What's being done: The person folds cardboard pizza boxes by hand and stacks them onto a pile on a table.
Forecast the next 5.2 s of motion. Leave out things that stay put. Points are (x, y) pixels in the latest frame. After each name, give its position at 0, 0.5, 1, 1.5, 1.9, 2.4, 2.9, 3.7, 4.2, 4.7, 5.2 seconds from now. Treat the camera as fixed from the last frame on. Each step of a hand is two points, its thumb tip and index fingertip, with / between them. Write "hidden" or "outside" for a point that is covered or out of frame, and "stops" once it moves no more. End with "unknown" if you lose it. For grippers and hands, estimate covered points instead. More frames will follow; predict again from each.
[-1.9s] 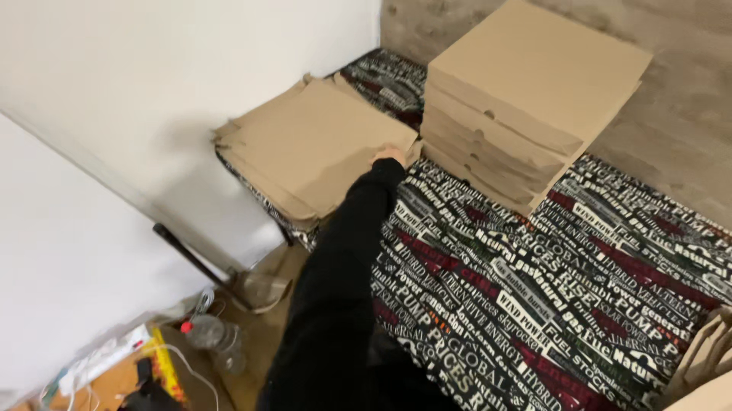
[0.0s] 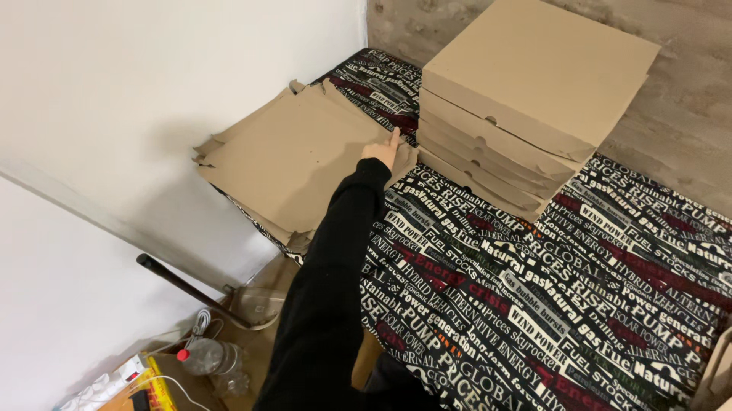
cardboard pizza box lid: (540, 69) (540, 69) (540, 69) (548, 47) outside (619, 377) (591, 355) outside outside outside outside
left hand: (383, 162)/(399, 132) (416, 173)/(400, 153) (493, 108)/(483, 101) (541, 60)/(490, 66) (633, 307)/(600, 235) (495, 335)/(495, 305) (475, 323)/(475, 289) (560, 315)/(564, 269) (553, 372)/(568, 354) outside/(596, 390) (581, 398)/(586, 410)

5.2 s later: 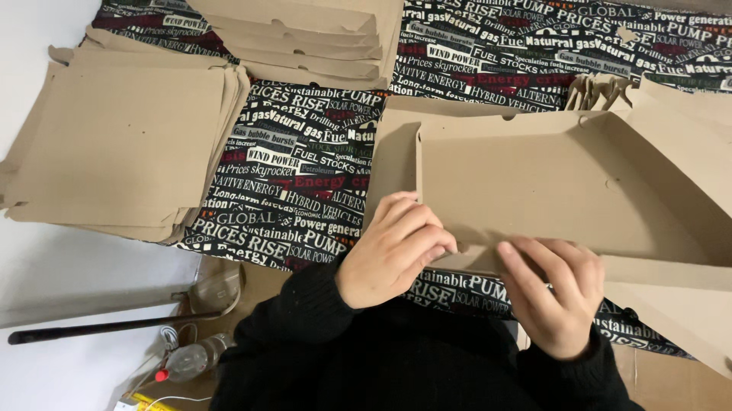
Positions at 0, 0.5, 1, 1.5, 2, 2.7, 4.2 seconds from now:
cardboard pizza box lid: (551, 194) (550, 219) (505, 224) (532, 227) (578, 192) (564, 184) (560, 206)
left hand: (439, 244)/(447, 250) (416, 233)/(425, 229) (365, 201)/(381, 219) (396, 232)/(391, 243) (459, 260)/(443, 225) (464, 258)/(468, 249) (414, 220)/(403, 218)
right hand: (503, 255)/(502, 247) (621, 316)/(621, 321) (581, 355)/(603, 304) (687, 313)/(688, 306) unknown

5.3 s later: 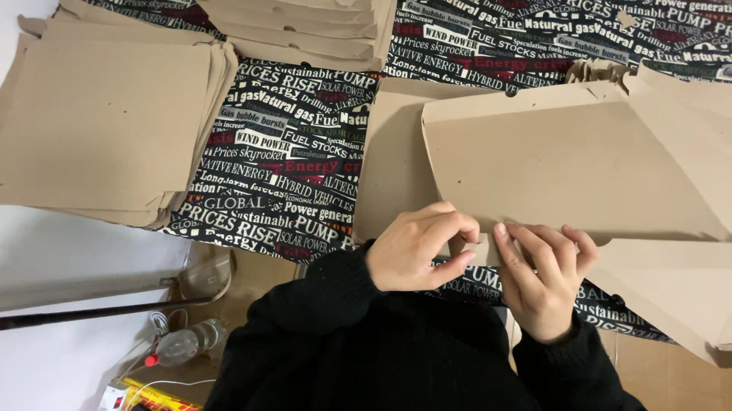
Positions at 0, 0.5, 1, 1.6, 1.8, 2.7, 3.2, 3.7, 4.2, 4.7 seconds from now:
cardboard pizza box lid: (566, 171) (571, 176) (556, 193) (537, 197) (537, 212) (559, 188) (570, 180) (550, 173) (552, 184) (519, 173)
left hand: (471, 252)/(471, 241) (467, 252)/(472, 245) (492, 281)/(521, 268) (468, 263)/(501, 277) (411, 224)/(426, 203) (501, 293)/(497, 267) (481, 276)/(482, 273) (472, 261)/(484, 261) (447, 262)/(449, 266) (427, 224)/(433, 226)
right hand: (516, 244)/(499, 227) (511, 246)/(504, 244) (563, 284)/(545, 296) (567, 273)/(553, 247) (711, 289)/(684, 275) (533, 260)/(523, 245) (505, 273)/(500, 248) (503, 253)/(515, 235) (523, 259)/(520, 260) (467, 262)/(474, 266)

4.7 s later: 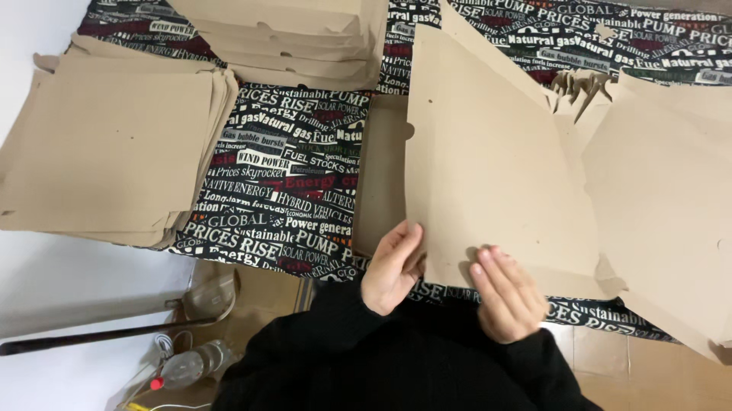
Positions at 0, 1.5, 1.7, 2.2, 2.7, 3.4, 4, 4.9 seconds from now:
cardboard pizza box lid: (503, 177) (653, 209) (715, 236) (683, 216) (684, 198) (653, 162) stops
cardboard pizza box base tray: (384, 171) (384, 171) (384, 171) (466, 182) (458, 179) (474, 153) (479, 155) (445, 172)
left hand: (423, 231)/(429, 233) (433, 216)/(460, 201) (423, 255)/(426, 224) (365, 257)/(363, 248) (368, 257)/(363, 251) (446, 243)/(437, 224) (454, 250)/(455, 249) (380, 216)/(376, 218)
right hand: (463, 267)/(469, 270) (728, 314)/(714, 321) (683, 301)/(693, 278) (658, 286)/(619, 283) (691, 297)/(666, 303) (490, 224)/(473, 205) (483, 242)/(472, 233) (565, 262)/(652, 220)

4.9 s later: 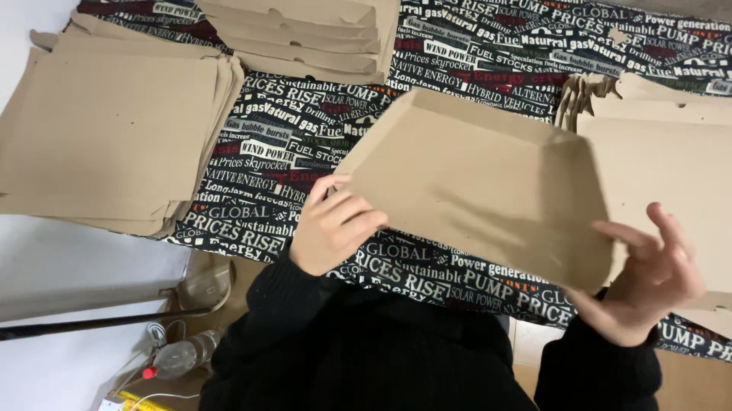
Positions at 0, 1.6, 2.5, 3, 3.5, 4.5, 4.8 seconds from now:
cardboard pizza box base tray: (480, 185) (541, 176) (526, 197) (569, 234) (524, 202) (524, 191) (540, 193)
left hand: (387, 215)/(382, 218) (467, 265)/(459, 259) (494, 299)/(520, 307) (430, 255)/(435, 257) (412, 260)/(419, 228) (455, 271)/(462, 266) (476, 299)/(498, 299)
right hand: (573, 270)/(668, 233) (504, 252)/(493, 234) (517, 267)/(521, 260) (705, 272)/(657, 271) (685, 266)/outside (495, 280)/(508, 269) (537, 285)/(525, 299)

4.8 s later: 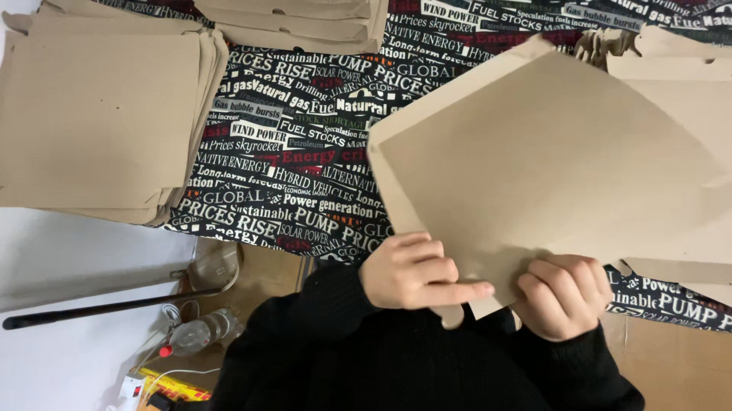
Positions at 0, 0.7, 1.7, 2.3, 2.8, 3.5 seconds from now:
cardboard pizza box base tray: (532, 171) (525, 171) (496, 168) (514, 164) (506, 167) (484, 176)
left hand: (470, 283)/(493, 283) (494, 315)/(515, 316) (414, 248)/(406, 241) (469, 277)/(454, 248) (450, 261)/(461, 259) (516, 321)/(543, 325)
right hand: (535, 266)/(523, 281) (521, 266)/(506, 233) (725, 285)/(710, 292) (487, 247)/(473, 217) (503, 249)/(522, 241) (515, 277)/(504, 250)

